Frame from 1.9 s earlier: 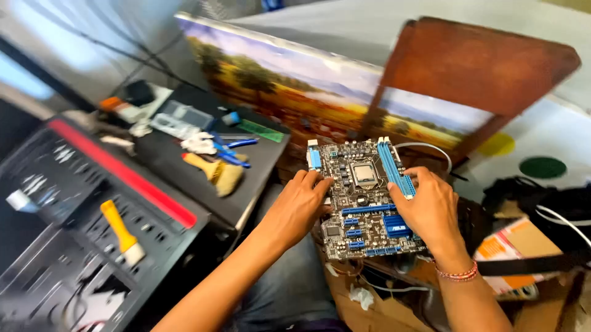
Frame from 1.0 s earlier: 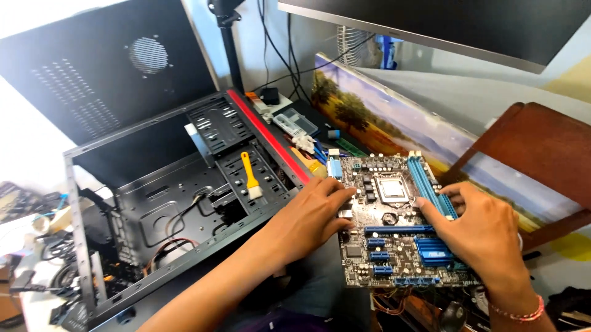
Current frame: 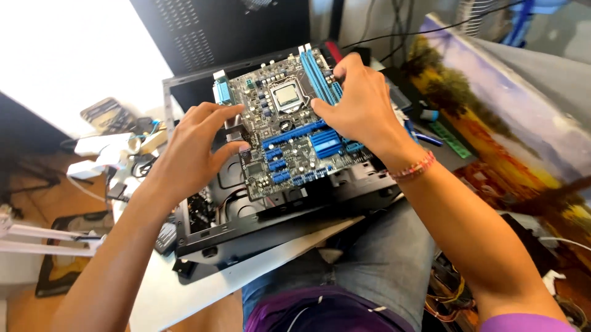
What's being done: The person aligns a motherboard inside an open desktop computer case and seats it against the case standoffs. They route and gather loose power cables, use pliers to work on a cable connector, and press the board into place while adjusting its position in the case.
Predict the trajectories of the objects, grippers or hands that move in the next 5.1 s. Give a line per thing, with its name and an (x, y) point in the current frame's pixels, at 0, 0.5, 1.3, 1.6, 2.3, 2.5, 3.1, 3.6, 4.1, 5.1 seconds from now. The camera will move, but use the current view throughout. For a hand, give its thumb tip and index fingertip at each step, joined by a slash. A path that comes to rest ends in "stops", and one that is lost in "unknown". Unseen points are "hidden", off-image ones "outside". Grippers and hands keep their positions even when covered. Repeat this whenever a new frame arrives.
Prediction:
motherboard with blue slots: (291, 124) (250, 131) (238, 140) (236, 141) (233, 143) (230, 140) (231, 142) (232, 142) (234, 143) (237, 141)
bundle of multicolored wires: (235, 196) (235, 196) (235, 196) (235, 196) (235, 196) (235, 196) (300, 235) (301, 240) (285, 230) (240, 189)
left hand: (249, 148)/(242, 107) (213, 161)/(205, 130) (207, 172)/(201, 154) (202, 160)/(205, 157) (198, 167)/(201, 162) (194, 183)/(192, 185) (255, 228)/(272, 217) (263, 236)/(263, 237) (261, 224)/(261, 229) (221, 168)/(205, 174)
right hand: (317, 100)/(341, 74) (271, 114)/(286, 82) (245, 113)/(261, 105) (241, 117)/(260, 109) (238, 121)/(254, 109) (238, 121)/(255, 111) (240, 125)/(253, 112) (241, 127)/(255, 114) (242, 128)/(255, 116) (247, 128)/(259, 116)

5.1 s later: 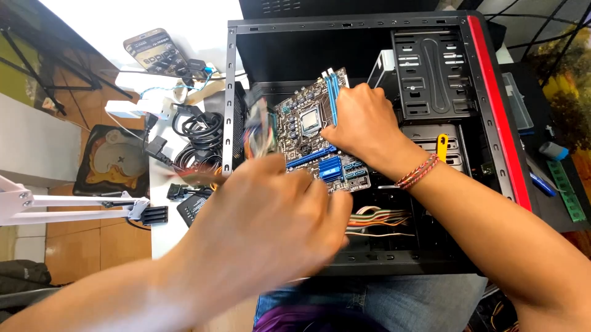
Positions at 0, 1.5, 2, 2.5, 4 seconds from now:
bundle of multicolored wires: (309, 212) (297, 249) (300, 241) stops
left hand: (317, 214)/(297, 221) (273, 300)/(280, 228) (285, 228)/(279, 206) (274, 136)/(265, 114) (272, 126)/(278, 116)
right hand: (332, 128)/(351, 117) (331, 133)/(354, 104) (330, 132)/(353, 105) (329, 133)/(351, 110) (328, 139)/(355, 114)

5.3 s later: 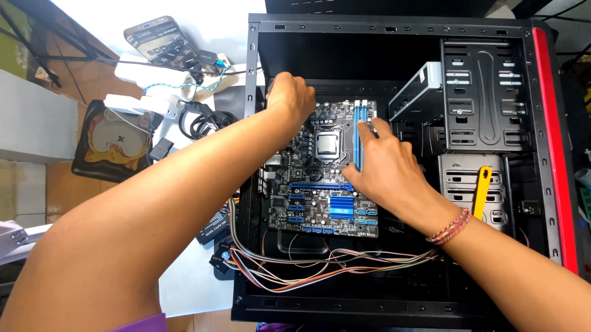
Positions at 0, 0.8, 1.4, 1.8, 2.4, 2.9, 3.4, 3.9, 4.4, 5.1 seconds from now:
motherboard with blue slots: (325, 170) (320, 168) (319, 169) (319, 171) (319, 176) (318, 176) (315, 177) stops
bundle of multicolored wires: (314, 271) (314, 271) (314, 271) (314, 271) (314, 271) (314, 271) (314, 271) (314, 271) (315, 285) (316, 288)
left hand: (283, 124)/(288, 111) (283, 120)/(286, 108) (282, 123)/(283, 104) (281, 124)/(285, 104) (278, 127)/(282, 112) (279, 135)/(286, 109) (312, 219)/(314, 201) (306, 220)/(291, 219) (298, 225)/(284, 223) (291, 221)/(281, 221)
right hand: (347, 171)/(365, 121) (350, 173)/(356, 122) (350, 175)/(354, 124) (350, 178)/(355, 124) (348, 182)/(353, 130) (348, 185)/(352, 131) (347, 186)/(349, 134) (357, 255)/(355, 251) (343, 273)/(333, 253) (342, 281)/(341, 269)

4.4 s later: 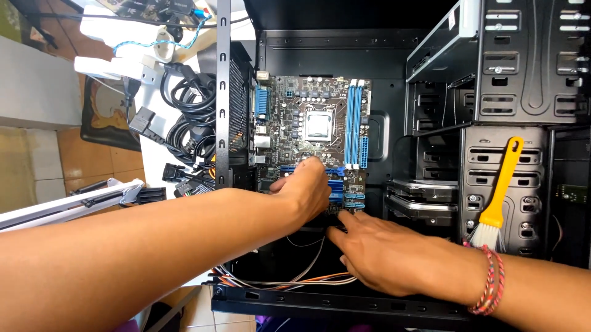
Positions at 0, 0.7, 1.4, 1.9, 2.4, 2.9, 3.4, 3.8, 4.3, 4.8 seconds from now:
motherboard with blue slots: (313, 146) (314, 146) (314, 147) (312, 146) (314, 147) (329, 154) stops
bundle of multicolored wires: (309, 279) (312, 285) outside (329, 314) outside (421, 299) hidden hidden hidden hidden
left hand: (298, 204)/(281, 202) (288, 200)/(276, 201) (288, 203)/(283, 204) (294, 211)/(279, 203) (317, 198)/(314, 187) (358, 138)/(350, 130) unknown
right hand: (344, 261)/(335, 236) (342, 271)/(343, 252) (355, 306)/(358, 294) (404, 283)/(396, 276) (411, 283)/(400, 283) (428, 269)/(386, 228) (510, 160)/(489, 153) outside outside outside

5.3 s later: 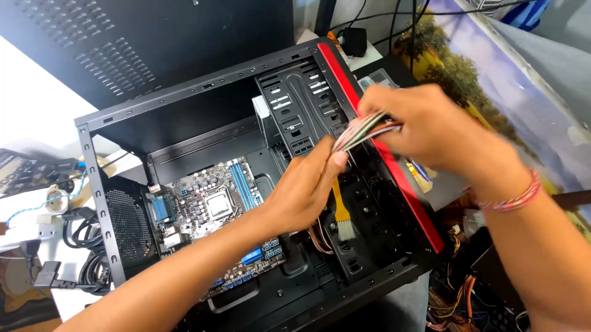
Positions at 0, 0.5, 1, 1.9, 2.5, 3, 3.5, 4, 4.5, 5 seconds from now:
bundle of multicolored wires: (356, 135) (366, 139) (359, 141) (358, 146) (355, 147) (356, 153) (358, 153) (351, 156) stops
small yellow brush with white bristles: (341, 208) (341, 208) (341, 208) (342, 187) (314, 100) (322, 111) stops
left hand: (341, 153)/(336, 162) (347, 153)/(362, 133) (339, 165)/(358, 133) (340, 165)/(359, 140) (335, 166)/(360, 141) (349, 168)/(344, 157) (352, 167)/(349, 157) (340, 175)/(359, 187) (347, 174)/(353, 189) (360, 187)/(347, 150)
right hand: (374, 134)/(368, 116) (386, 120)/(403, 131) (374, 128)/(389, 113) (351, 213)/(366, 206) (314, 100)/(324, 101) (355, 116)/(359, 104) (373, 170)/(370, 153) (385, 137)/(381, 132) (380, 138)/(375, 126) (388, 143)/(374, 123)

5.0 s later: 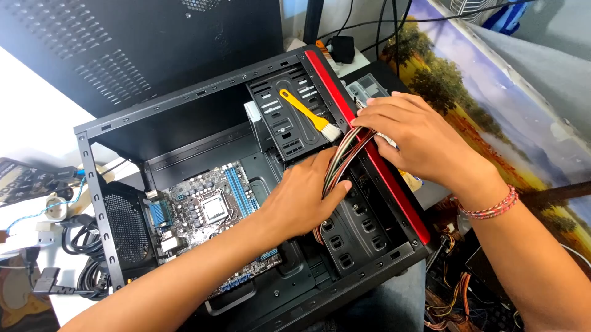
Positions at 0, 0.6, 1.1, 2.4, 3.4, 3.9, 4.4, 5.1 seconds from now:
bundle of multicolored wires: (344, 155) (345, 156) (341, 152) (290, 122) stops
clear plastic container: (484, 217) (484, 217) (484, 217) hidden (575, 224) (534, 210) (540, 209) (535, 210)
left hand: (347, 183)/(334, 149) (352, 176)/(347, 137) (367, 178)/(369, 165) (478, 216)/(470, 208) (553, 214)/(562, 208) (550, 235)/(562, 229) (554, 234)/(568, 229) (550, 237)/(559, 231)
right hand: (372, 140)/(357, 122) (378, 155)/(358, 122) (421, 149)/(426, 143) (513, 210)/(511, 202) (582, 246)/(581, 243) (516, 250)/(525, 244) (545, 259)/(541, 254) (545, 246)/(548, 233)

